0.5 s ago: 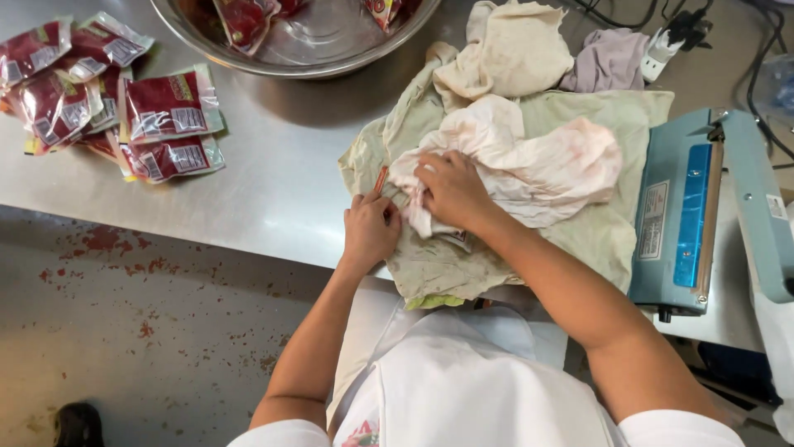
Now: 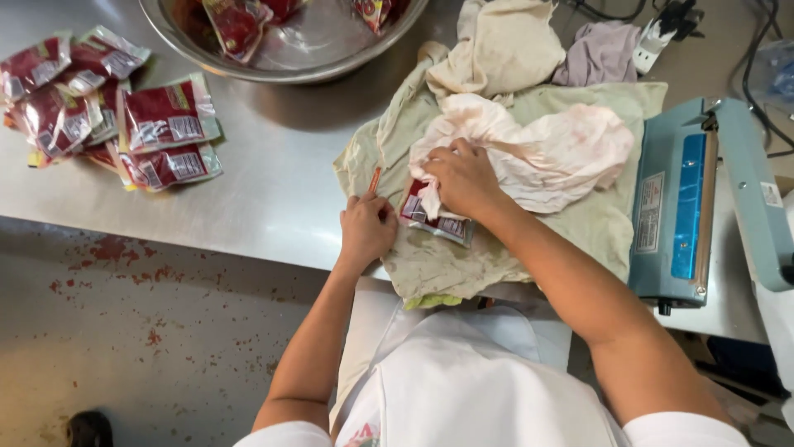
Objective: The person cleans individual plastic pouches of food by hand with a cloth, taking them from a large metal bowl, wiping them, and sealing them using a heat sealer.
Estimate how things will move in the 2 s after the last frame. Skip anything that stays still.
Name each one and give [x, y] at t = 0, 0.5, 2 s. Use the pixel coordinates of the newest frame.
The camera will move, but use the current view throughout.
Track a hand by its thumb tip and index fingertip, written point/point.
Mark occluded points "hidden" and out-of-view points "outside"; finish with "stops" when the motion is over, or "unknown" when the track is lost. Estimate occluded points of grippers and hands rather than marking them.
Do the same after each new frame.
pale pink wiping cloth: [521, 151] [578, 153] [569, 197]
red food pouch: [437, 214] [446, 201] [438, 196]
left hand: [392, 217]/[389, 220] [391, 220]/[385, 220] [459, 238]/[447, 241]
right hand: [439, 180]/[428, 173] [517, 199]/[509, 202] [492, 246]/[489, 221]

